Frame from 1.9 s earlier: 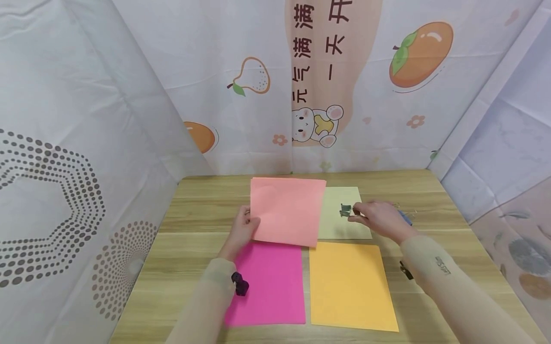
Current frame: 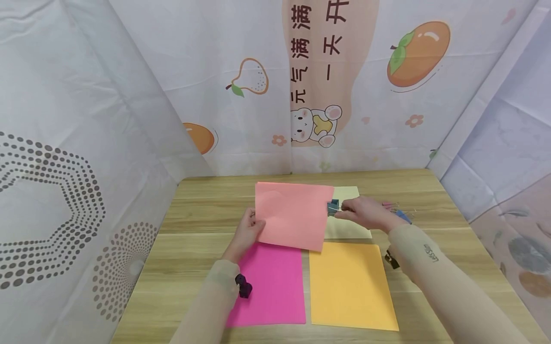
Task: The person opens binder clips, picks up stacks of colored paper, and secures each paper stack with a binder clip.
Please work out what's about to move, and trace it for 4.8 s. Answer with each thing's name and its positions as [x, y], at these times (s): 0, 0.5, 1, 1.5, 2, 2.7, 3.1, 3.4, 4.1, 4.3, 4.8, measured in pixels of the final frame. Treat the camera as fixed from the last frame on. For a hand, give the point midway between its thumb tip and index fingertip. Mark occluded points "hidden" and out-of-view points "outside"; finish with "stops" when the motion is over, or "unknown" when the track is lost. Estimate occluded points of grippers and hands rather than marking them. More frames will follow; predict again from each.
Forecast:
salmon pink paper stack: [292, 216] [295, 218] [295, 218] [294, 215] [294, 214] [292, 215] [290, 214] [284, 211] [269, 207] [265, 206] [260, 208]
teal binder clip: [333, 206] [331, 208] [328, 207] [327, 206] [326, 205] [324, 204] [321, 202] [314, 199] [297, 194] [293, 193] [284, 195]
left hand: [260, 219] [262, 219] [262, 219] [262, 218] [261, 218] [260, 218] [258, 218] [253, 217] [239, 214] [236, 213] [230, 212]
right hand: [343, 218] [340, 219] [336, 220] [335, 219] [330, 218] [329, 211] [331, 205] [335, 207] [346, 216] [349, 217] [354, 219]

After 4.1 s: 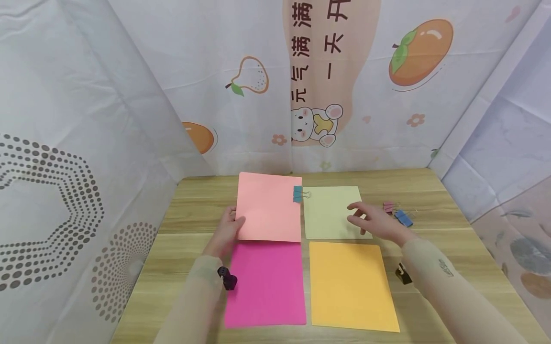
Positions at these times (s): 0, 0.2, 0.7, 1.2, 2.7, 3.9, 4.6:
salmon pink paper stack: [269, 207] [266, 206] [260, 208] [250, 210] stops
teal binder clip: [298, 194] [293, 193] [285, 195] [273, 195] stops
left hand: [239, 214] [236, 213] [230, 212] [220, 211] [245, 216] [259, 231] unknown
right hand: [347, 216] [350, 217] [355, 219] [357, 220] [369, 219] [382, 217] [393, 215]

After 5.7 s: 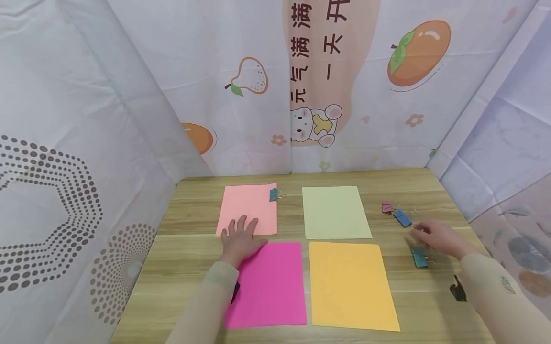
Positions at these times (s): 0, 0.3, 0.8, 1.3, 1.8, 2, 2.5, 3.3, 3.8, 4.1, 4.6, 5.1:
teal binder clip: [419, 258] [419, 258] [419, 258] [423, 260] [423, 260] [423, 260] [418, 260] [407, 253] [405, 246] [403, 245] stops
right hand: [414, 236] [419, 239] [422, 248] [429, 253] [431, 262] [431, 265] [431, 270] [418, 262] [416, 256] [413, 254] stops

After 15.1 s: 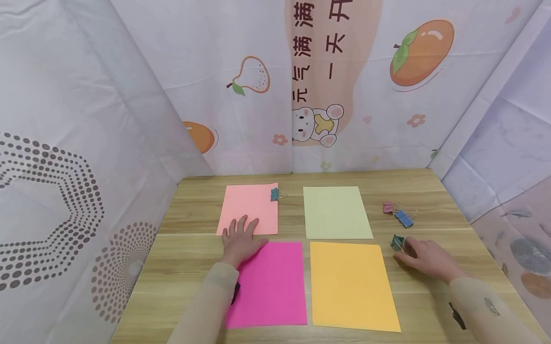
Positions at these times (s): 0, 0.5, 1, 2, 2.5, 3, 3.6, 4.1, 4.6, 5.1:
left hand: [259, 232] [260, 232] [259, 231] [265, 225] [295, 225] [309, 221] [317, 223] [320, 224] [319, 223] [321, 228]

